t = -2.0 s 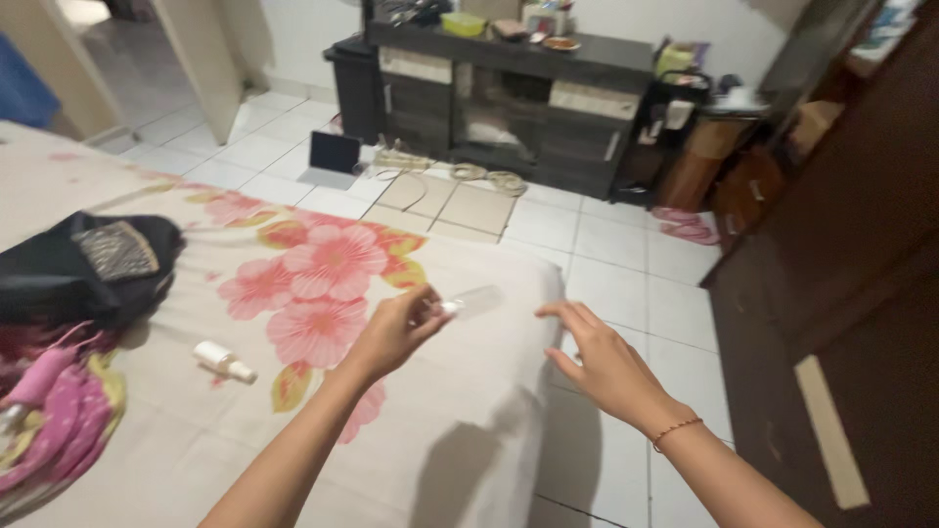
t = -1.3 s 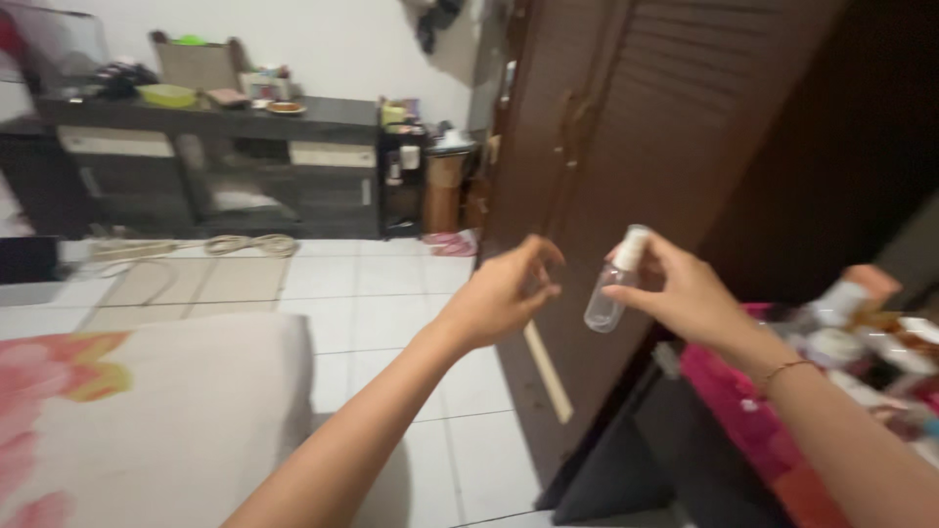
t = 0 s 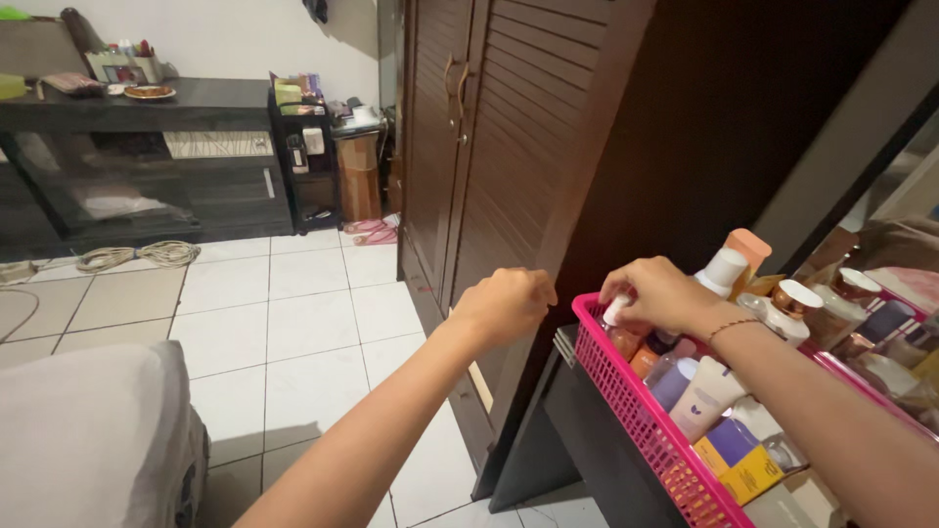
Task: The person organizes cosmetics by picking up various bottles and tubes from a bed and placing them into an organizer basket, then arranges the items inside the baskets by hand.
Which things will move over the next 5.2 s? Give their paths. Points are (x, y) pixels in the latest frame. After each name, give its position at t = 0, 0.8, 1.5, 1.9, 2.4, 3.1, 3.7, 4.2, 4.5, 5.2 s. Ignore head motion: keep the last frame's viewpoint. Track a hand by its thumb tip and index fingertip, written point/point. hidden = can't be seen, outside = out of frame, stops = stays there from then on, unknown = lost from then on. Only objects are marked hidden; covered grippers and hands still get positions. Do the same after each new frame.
clear spray bottle: (615, 312) hidden hidden hidden hidden hidden hidden (633, 313) (636, 307) (646, 313)
white spray bottle with cream cap: outside outside outside outside outside outside (516, 316) (672, 304) (658, 329) (659, 323)
left hand: (541, 308)/(549, 299) (231, 339)/(210, 354) outside outside outside outside (509, 267)/(477, 209) (622, 307)/(620, 272) (631, 313)/(636, 288) (674, 291)/(685, 270)
right hand: (617, 319)/(605, 300) (281, 339)/(289, 334) outside outside outside (8, 475)/(37, 424) (504, 331)/(520, 288) (674, 312)/(674, 281) (671, 327)/(666, 312) (735, 290)/(727, 272)

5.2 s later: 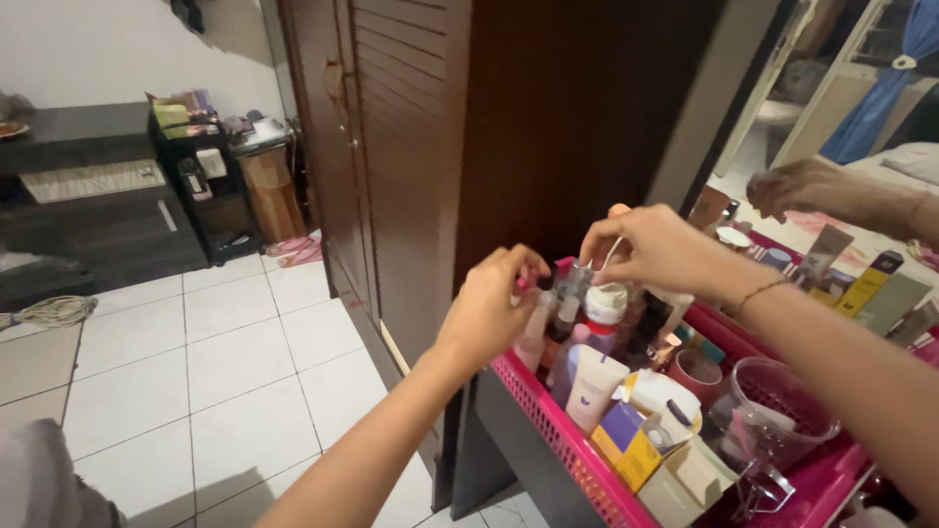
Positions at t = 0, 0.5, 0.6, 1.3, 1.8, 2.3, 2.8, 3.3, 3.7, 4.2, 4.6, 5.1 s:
clear spray bottle: (512, 325) (519, 329) hidden hidden hidden (508, 345) stops
white spray bottle with cream cap: (534, 327) (536, 347) (536, 347) (536, 347) (532, 338) (531, 349) stops
round yellow-rimmed jar: (657, 406) (657, 406) (657, 406) (657, 406) (657, 406) (657, 406) (657, 406) (657, 406) (657, 406) (657, 406) (644, 424) (625, 430)
left hand: (534, 296)/(542, 273) (555, 291)/(558, 276) (554, 297)/(551, 267) (542, 305)/(530, 271) (545, 315)/(548, 302) (520, 353)/(518, 308) (552, 387)/(557, 352) (563, 419)/(565, 378) (580, 427)/(575, 396) (587, 432)/(581, 391) (571, 341)/(565, 347) (565, 334)/(556, 345)
right hand: (598, 283)/(591, 265) (621, 319)/(591, 290) (629, 324)/(595, 296) (614, 314)/(588, 292) (581, 340)/(574, 332) (566, 354)/(565, 348) (579, 383)/(569, 349) (591, 359)/(576, 339) (623, 405)/(591, 377) (655, 389)/(614, 363) (675, 447)/(611, 392) (655, 443)/(599, 393)

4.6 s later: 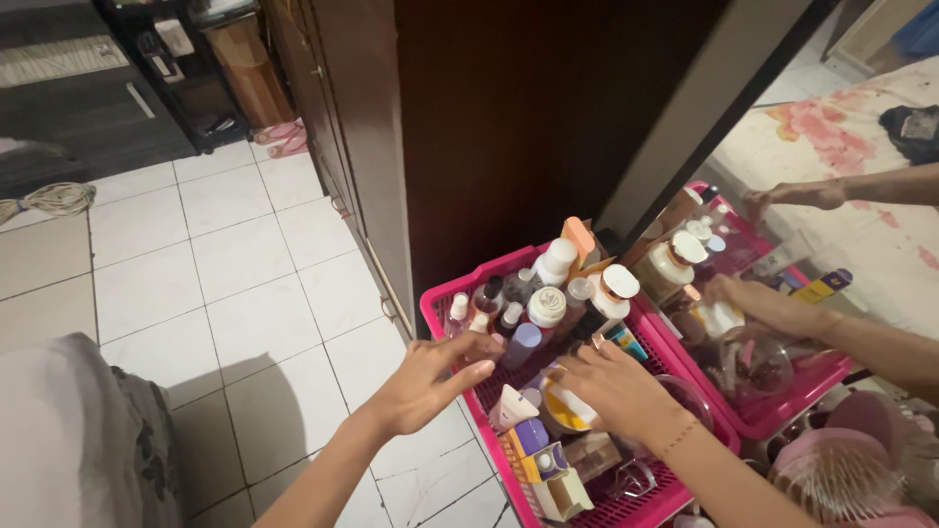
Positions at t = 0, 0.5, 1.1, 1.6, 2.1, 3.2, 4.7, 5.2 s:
lilac patterned tube: hidden hidden hidden hidden hidden (602, 355) (487, 393) (484, 388)
left hand: (491, 364)/(496, 350) (490, 351)/(492, 341) (509, 369)/(510, 352) (479, 412)/(472, 369) (450, 415)/(463, 397) (473, 371)/(464, 343) (479, 379)/(485, 370) (480, 384)/(489, 364)
right hand: (594, 422)/(547, 371) (579, 415)/(539, 365) (570, 423)/(551, 366) (577, 453)/(559, 424) (538, 442)/(543, 435) (634, 356)/(642, 341) (505, 380)/(503, 371) (538, 397)/(518, 377)

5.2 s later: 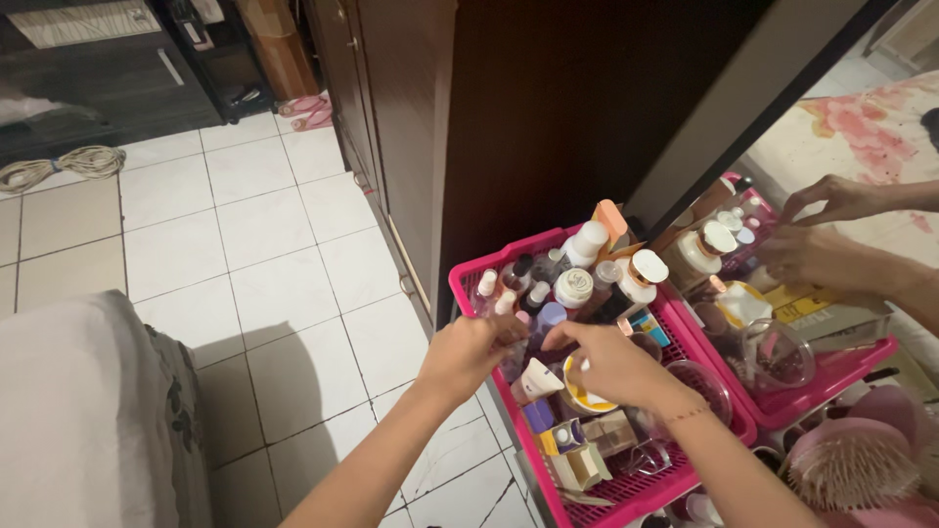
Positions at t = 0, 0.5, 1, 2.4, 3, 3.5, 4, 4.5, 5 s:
purple and yellow carton: (552, 425) (552, 425) (552, 425) (552, 425) (561, 424) (540, 371) (532, 377) (527, 385) (532, 387)
pale green open carton: (580, 468) (580, 468) (580, 468) (580, 468) (580, 468) (580, 468) (581, 455) (560, 397) (565, 393)
left hand: (510, 353)/(520, 335) (503, 336)/(524, 325) (513, 345)/(534, 315) (539, 366)/(541, 349) (517, 371)/(517, 325) (528, 397)/(529, 353) (537, 406)/(531, 366) (538, 404)/(525, 357) (548, 445)/(521, 347)
right hand: (566, 369)/(547, 349) (566, 363)/(544, 336) (570, 368)/(554, 327) (560, 371)/(566, 364) (561, 438)/(562, 406) (544, 386)/(542, 368) (584, 443)/(587, 434) (561, 375)/(568, 367) (625, 396)/(629, 380)

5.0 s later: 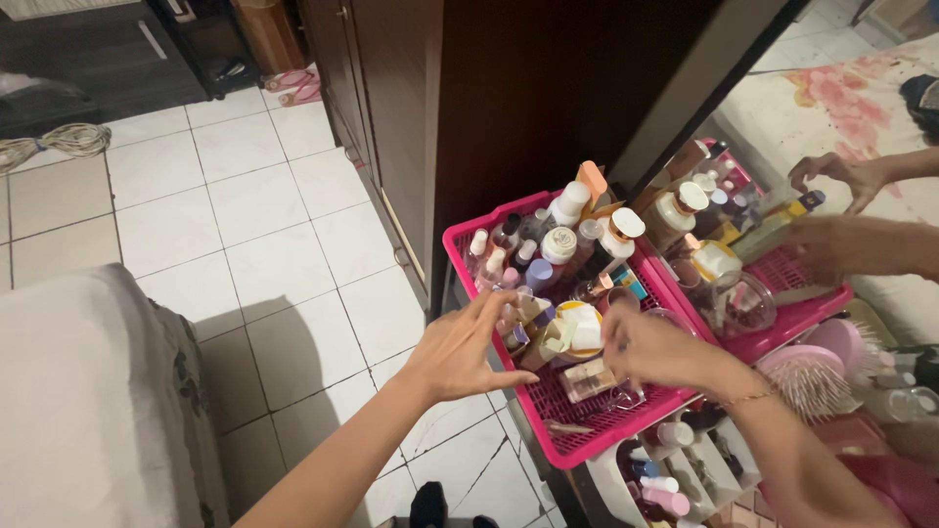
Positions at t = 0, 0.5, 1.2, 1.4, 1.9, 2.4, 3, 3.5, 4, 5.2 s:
flat beige sachet: (568, 428) (544, 374) (535, 361) stops
small eyeshadow palette: (588, 380) (588, 380) (588, 380) (588, 380) (588, 380) (581, 383) (578, 383) (576, 384) (596, 383) (615, 369)
left hand: (532, 383)/(507, 299) (518, 343)/(499, 296) (521, 340)/(505, 295) (519, 341)/(506, 301) (493, 347)/(476, 326) (481, 338)/(473, 333) (475, 340)/(467, 340) (481, 338)/(472, 338) (537, 346)/(527, 338) (657, 423)/(664, 408)
right hand: (603, 343)/(607, 330) (560, 385)/(568, 378) (555, 369)/(565, 364) (553, 368)/(567, 360) (624, 377)/(620, 367) (607, 384)/(604, 381) (580, 384)/(574, 384) (570, 382)/(564, 381) (610, 373)/(614, 375) (702, 435)/(699, 412)

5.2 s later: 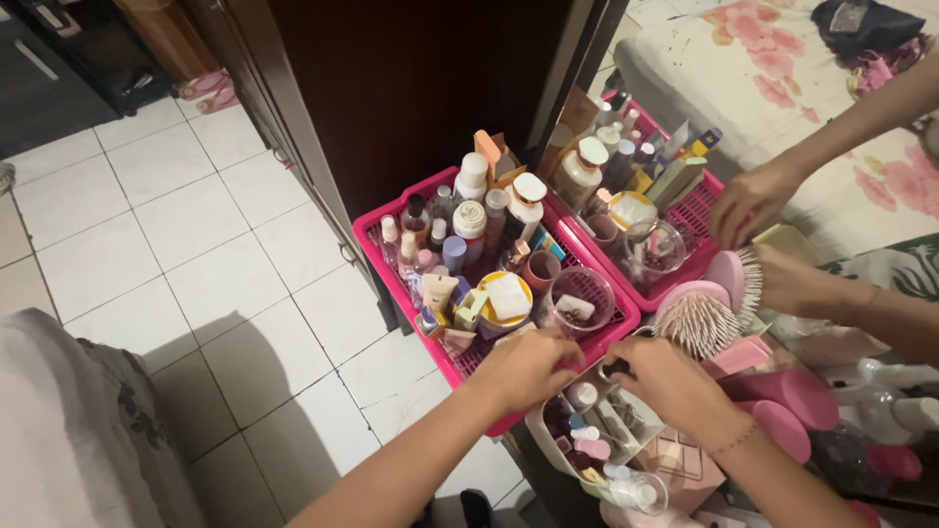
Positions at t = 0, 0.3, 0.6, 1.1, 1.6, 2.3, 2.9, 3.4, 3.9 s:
small eyeshadow palette: (514, 336) hidden hidden hidden hidden hidden (537, 343) stops
small dark cosmetic item: (616, 367) (608, 381) (637, 352) (628, 361) hidden hidden (666, 358) (634, 355) hidden
left hand: (568, 380)/(576, 364) (550, 365)/(555, 353) (544, 368)/(553, 356) (556, 364)/(564, 353) (577, 367)/(580, 357) (574, 374)/(577, 366) (666, 375)/(669, 353) (620, 342)/(625, 360) (623, 340)/(628, 356)
right hand: (617, 383)/(613, 362) (607, 399)/(601, 374) (643, 368)/(627, 336) (642, 362)/(628, 356) (660, 366)/(651, 353) (669, 406)/(651, 366) (675, 380)/(672, 358) (678, 377)/(664, 348) (681, 380)/(674, 368)

